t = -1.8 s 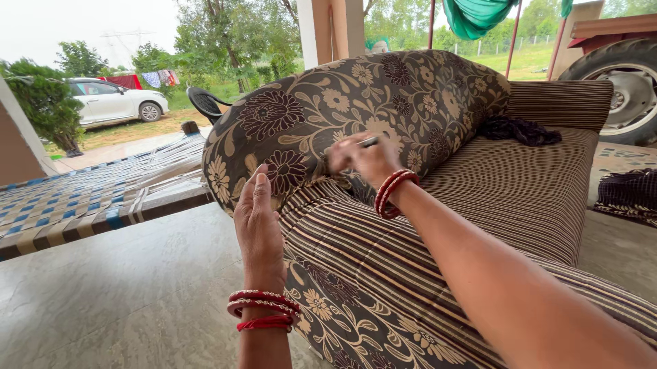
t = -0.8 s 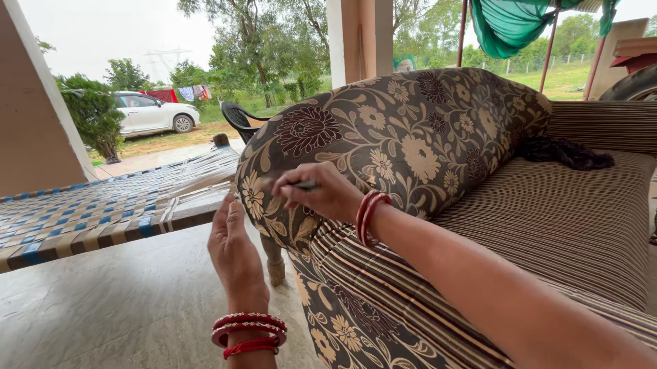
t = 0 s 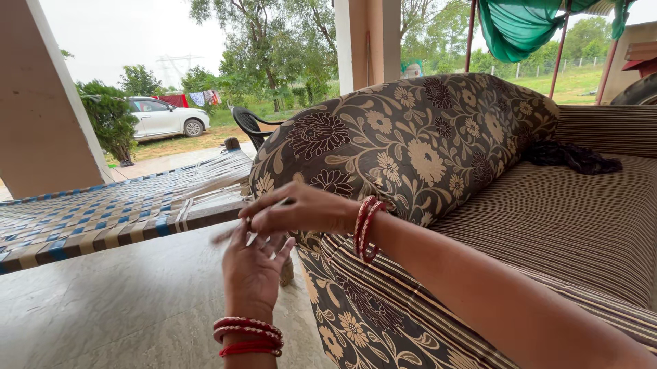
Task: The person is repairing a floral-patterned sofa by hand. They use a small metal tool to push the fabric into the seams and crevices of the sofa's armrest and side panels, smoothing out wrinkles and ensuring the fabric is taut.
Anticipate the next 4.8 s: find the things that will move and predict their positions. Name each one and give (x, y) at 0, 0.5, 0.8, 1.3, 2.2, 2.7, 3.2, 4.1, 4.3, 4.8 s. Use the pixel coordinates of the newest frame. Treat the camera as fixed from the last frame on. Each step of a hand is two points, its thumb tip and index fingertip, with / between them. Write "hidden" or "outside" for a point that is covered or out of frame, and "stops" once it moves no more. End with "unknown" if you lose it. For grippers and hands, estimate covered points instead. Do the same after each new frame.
flat brush with dark handle: (249, 221) (236, 144) (338, 150) (306, 139) (276, 203) (347, 152) (311, 186) (347, 166) (392, 156) (363, 172)
left hand: (242, 222)/(252, 218) (261, 201)/(240, 177) (290, 206)/(259, 185) (293, 213)/(265, 195) (281, 219)/(274, 214) (285, 220)/(251, 199) (296, 219)/(269, 200) (308, 213)/(285, 198) (317, 212)/(298, 199) (305, 208)/(283, 198)
right hand: (262, 218)/(248, 217) (298, 164)/(284, 154) (358, 156)/(358, 171) (345, 166)/(351, 182) (259, 194)/(274, 195) (343, 144)/(332, 147) (306, 174)/(301, 190) (342, 150)/(342, 167) (374, 148)/(379, 164) (355, 148)/(361, 166)

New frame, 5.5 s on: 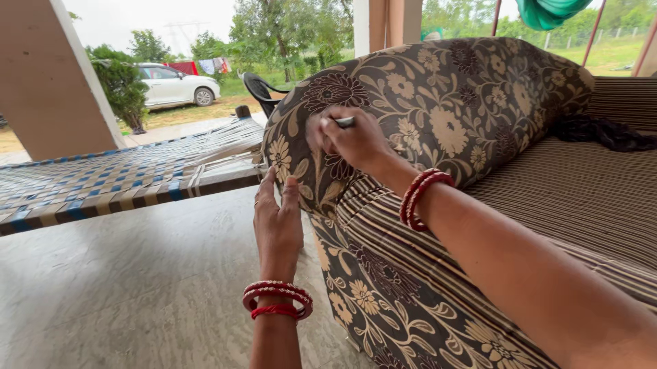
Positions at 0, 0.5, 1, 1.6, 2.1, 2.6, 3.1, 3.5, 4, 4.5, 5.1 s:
flat brush with dark handle: (328, 126) (316, 159) (411, 119) (344, 68) (262, 145) (255, 128) (283, 92) (396, 105) (429, 116) (408, 129) outside
left hand: (290, 175)/(268, 168) (290, 171)/(272, 165) (281, 164)/(263, 155) (272, 165)/(259, 152) (241, 158)/(229, 147) (227, 162)/(221, 155) (233, 167)/(230, 158) (257, 153)/(252, 142) (341, 156)/(324, 143) (386, 153)/(367, 138) (575, 182)/(515, 159)
right hand: (323, 123)/(316, 137) (307, 148)/(307, 164) (406, 99)/(403, 113) (336, 69)/(333, 85) (262, 151)/(265, 160) (247, 124)/(255, 140) (279, 81)/(280, 95) (384, 81)/(384, 98) (426, 103)/(421, 122) (409, 132)/(403, 150) outside/(643, 135)

